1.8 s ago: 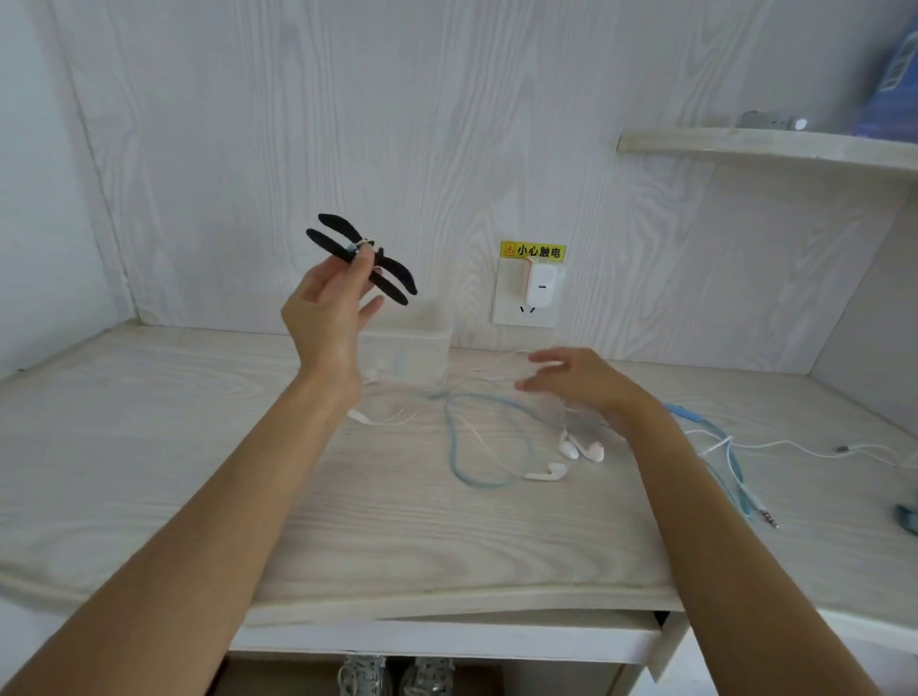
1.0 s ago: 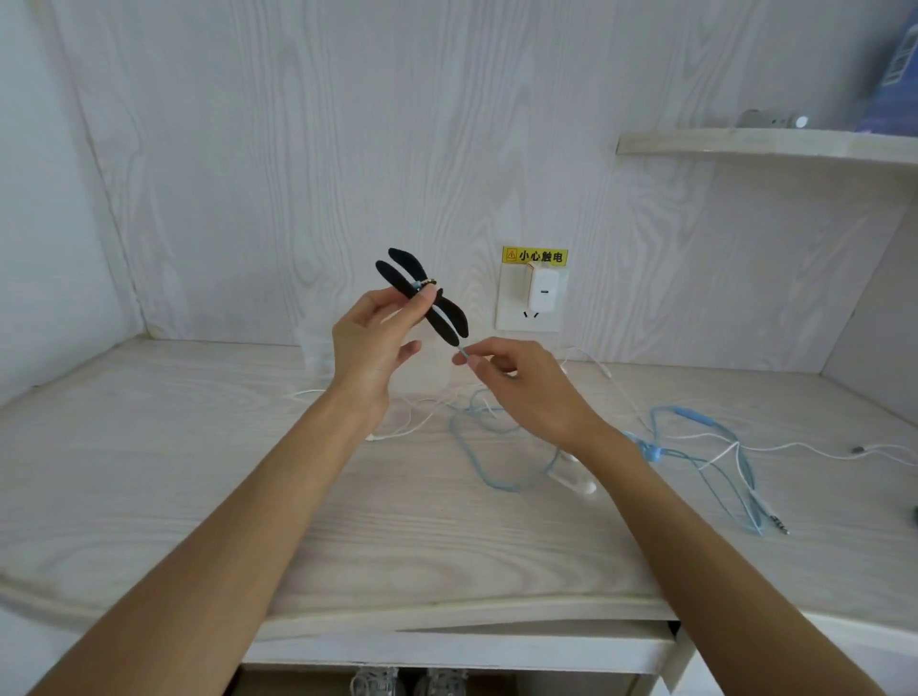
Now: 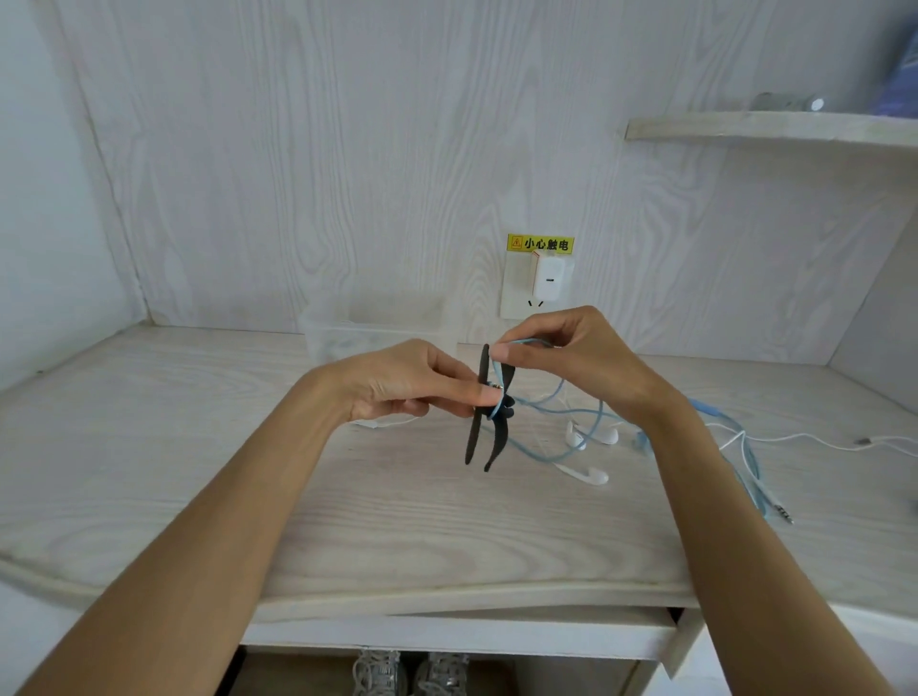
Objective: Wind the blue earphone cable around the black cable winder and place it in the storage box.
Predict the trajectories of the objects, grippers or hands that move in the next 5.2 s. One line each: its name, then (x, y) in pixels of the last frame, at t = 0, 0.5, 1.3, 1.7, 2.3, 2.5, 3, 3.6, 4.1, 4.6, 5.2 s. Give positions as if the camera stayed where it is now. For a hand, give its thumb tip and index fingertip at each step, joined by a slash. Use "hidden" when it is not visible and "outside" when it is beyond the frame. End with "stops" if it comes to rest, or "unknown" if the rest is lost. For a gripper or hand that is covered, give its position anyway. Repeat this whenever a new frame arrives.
black cable winder: (493, 406) (509, 403) (414, 265) (465, 306) (381, 260) (449, 294) (463, 319) (502, 384) (473, 305) (411, 274) (445, 291)
blue earphone cable: (552, 395) (568, 403) (504, 405) (501, 384) (548, 397) (515, 385) (519, 392) (565, 390) (502, 406) (514, 387) (493, 394)
left hand: (499, 404)/(498, 413) (505, 420)/(525, 395) (415, 263)/(418, 254) (463, 306)/(465, 296) (384, 261)/(376, 253) (453, 298)/(449, 282) (468, 311)/(461, 303) (501, 374)/(521, 387) (464, 302)/(478, 305) (409, 266)/(406, 275) (446, 294)/(439, 291)
right hand: (492, 354)/(488, 350) (518, 336)/(505, 340) (490, 375)/(471, 360) (481, 331)/(456, 323) (569, 326)/(579, 331) (592, 302)/(591, 270) (489, 329)/(504, 363) (518, 307)/(534, 341) (486, 329)/(476, 362) (496, 377)/(468, 374) (462, 343)/(448, 385)

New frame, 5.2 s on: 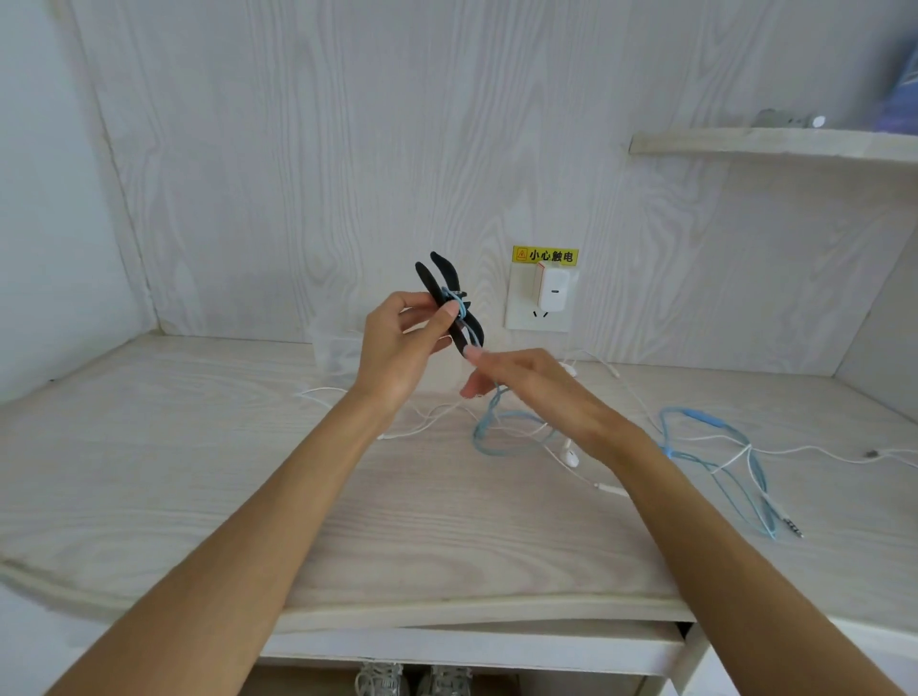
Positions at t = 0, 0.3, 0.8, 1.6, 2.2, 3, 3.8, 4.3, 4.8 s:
black cable winder: (452, 303) (492, 348) (512, 391) (437, 280) (492, 348) (479, 313) (505, 420) (506, 383) (479, 324)
blue earphone cable: (499, 405) (566, 357) (581, 371) (512, 359) (531, 325) (502, 342) (524, 393) (513, 363) (478, 322)
left hand: (453, 305)/(446, 303) (488, 340)/(494, 336) (502, 381)/(531, 390) (427, 276)/(456, 268) (486, 336)/(492, 332) (469, 315)/(486, 311) (515, 412)/(519, 422) (497, 372)/(519, 396) (468, 321)/(488, 320)
right hand: (469, 354)/(455, 396) (531, 305)/(549, 341) (537, 328)/(593, 353) (499, 346)/(511, 368) (563, 281)/(566, 326) (509, 349)/(524, 396) (515, 342)/(545, 377) (545, 295)/(588, 345) (502, 361)/(479, 372)

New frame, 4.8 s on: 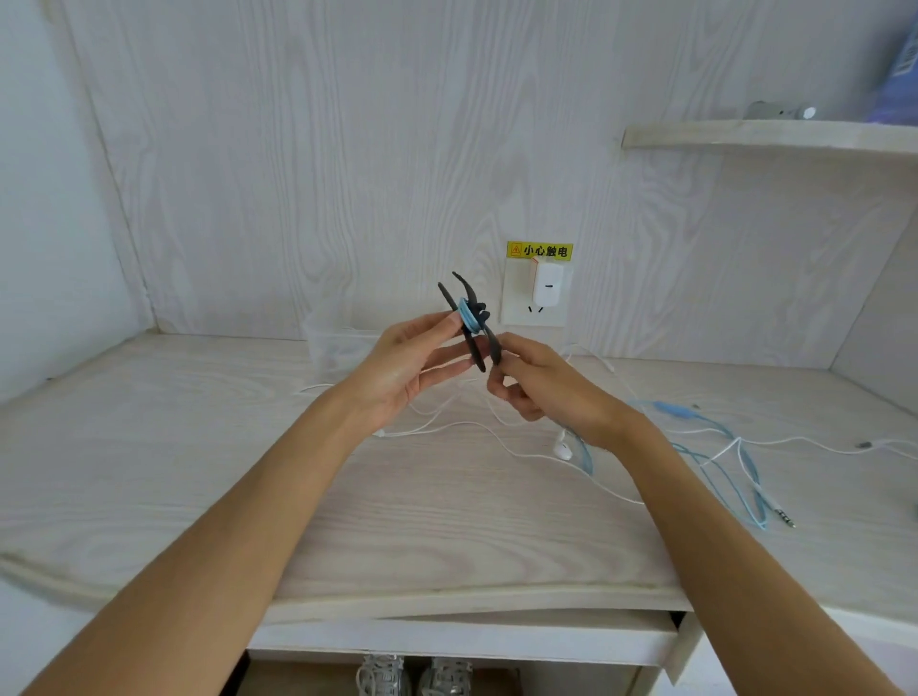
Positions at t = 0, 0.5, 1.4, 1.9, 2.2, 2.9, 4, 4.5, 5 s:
black cable winder: (472, 319) (426, 286) (498, 334) (398, 286) (398, 293) (516, 389) (449, 305) (488, 358) (500, 378)
blue earphone cable: (470, 317) (462, 343) (494, 332) (458, 334) (438, 335) (521, 379) (450, 307) (495, 354) (496, 367)
left hand: (461, 316)/(481, 315) (420, 284)/(426, 285) (483, 324)/(515, 337) (393, 283)/(409, 283) (394, 288)/(411, 290) (511, 374)/(533, 380) (441, 297)/(460, 302) (483, 347)/(498, 343) (488, 367)/(512, 375)
right hand: (495, 355)/(473, 367) (474, 365)/(458, 411) (492, 338)/(513, 390) (491, 326)/(492, 373) (471, 368)/(501, 418) (543, 305)/(557, 348) (456, 368)/(453, 407) (513, 316)/(520, 333) (524, 313)/(538, 340)

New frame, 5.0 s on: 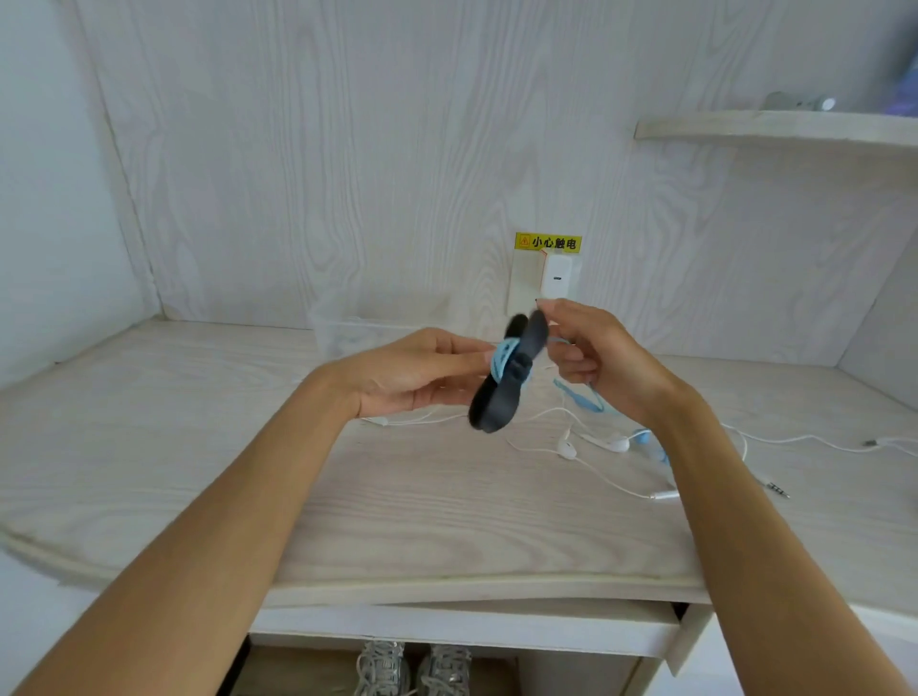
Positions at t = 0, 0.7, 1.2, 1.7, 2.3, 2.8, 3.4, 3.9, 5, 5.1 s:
black cable winder: (509, 369) (441, 289) (512, 391) (502, 332) (446, 295) (473, 328) (478, 370) (487, 322) (490, 343) (490, 340)
blue earphone cable: (505, 357) (447, 291) (517, 384) (498, 329) (480, 309) (487, 331) (501, 354) (533, 327) (505, 337) (504, 334)
left hand: (497, 357)/(520, 366) (434, 286)/(434, 286) (502, 375)/(519, 387) (491, 324)/(519, 326) (440, 291)/(464, 288) (466, 320)/(491, 333) (479, 354)/(493, 363) (508, 317)/(510, 348) (492, 320)/(508, 341) (492, 318)/(509, 333)
right hand: (534, 304)/(547, 331) (481, 345)/(465, 364) (525, 303)/(546, 350) (517, 309)/(539, 364) (502, 321)/(491, 320) (503, 323)/(491, 324) (496, 334)/(494, 348) (514, 304)/(516, 326) (502, 322)/(505, 349) (504, 320)/(501, 341)

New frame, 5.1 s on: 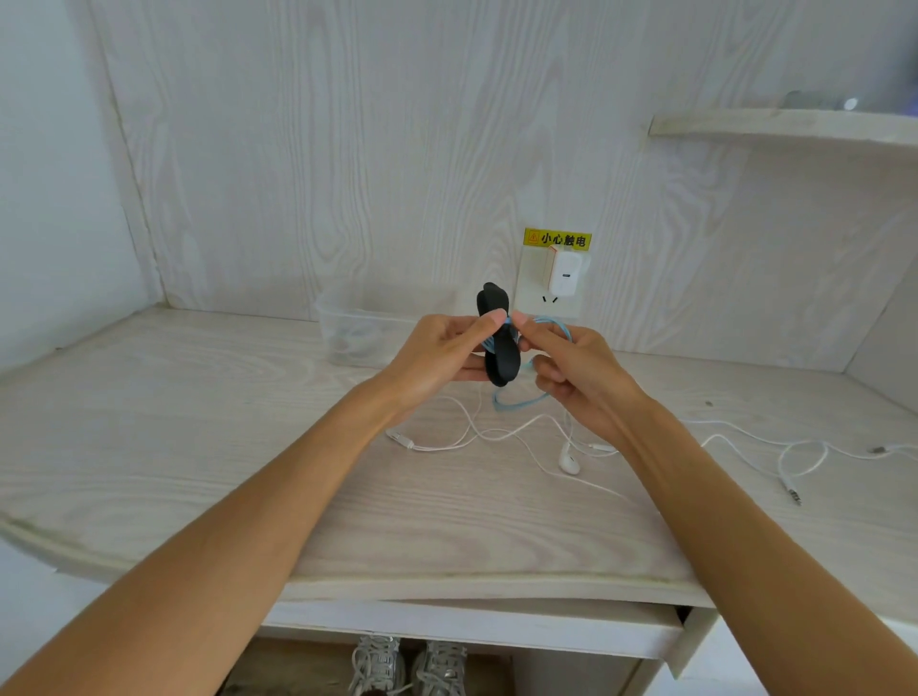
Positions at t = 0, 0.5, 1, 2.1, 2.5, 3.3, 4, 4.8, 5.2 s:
black cable winder: (498, 336) (500, 335) (509, 320) (471, 308) (490, 383) (467, 291) (424, 270) (511, 374) (486, 380)
blue earphone cable: (512, 330) (514, 331) (506, 317) (484, 320) (495, 379) (469, 290) (431, 267) (515, 371) (492, 376)
left hand: (501, 313)/(517, 329) (500, 313)/(518, 327) (492, 299)/(519, 315) (481, 292)/(474, 285) (506, 357)/(514, 380) (452, 284)/(464, 293) (408, 252)/(416, 265) (512, 347)/(506, 368) (506, 357)/(495, 388)
right hand: (512, 316)/(509, 337) (511, 322)/(507, 335) (526, 305)/(517, 329) (494, 337)/(487, 353) (520, 324)/(540, 356) (513, 331)/(488, 357) (497, 368)/(493, 367) (538, 299)/(556, 329) (521, 320)/(540, 349)

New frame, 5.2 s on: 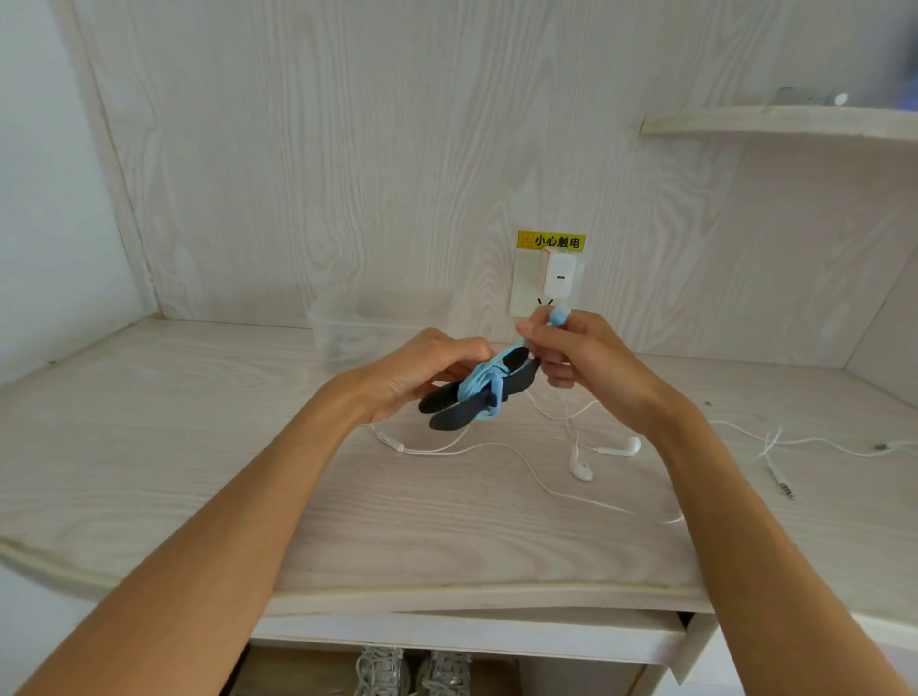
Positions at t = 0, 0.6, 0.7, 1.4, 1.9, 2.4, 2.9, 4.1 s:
black cable winder: (480, 386) (467, 387) (468, 388) (467, 367) (483, 334) (493, 336) (476, 319) (380, 310)
blue earphone cable: (486, 382) (472, 384) (471, 385) (472, 361) (483, 326) (494, 333) (478, 316) (383, 306)
left hand: (500, 362)/(489, 394) (499, 371)/(479, 394) (498, 367)/(484, 395) (484, 342)/(476, 366) (471, 310)/(496, 321) (485, 329)/(513, 329) (471, 319)/(490, 310) (349, 302)/(343, 303)
right hand: (514, 325)/(533, 353) (505, 345)/(496, 372) (505, 345)/(509, 367) (515, 317)/(524, 327) (510, 316)/(499, 330) (516, 329)/(501, 337) (508, 312)/(496, 305) (401, 309)/(393, 294)

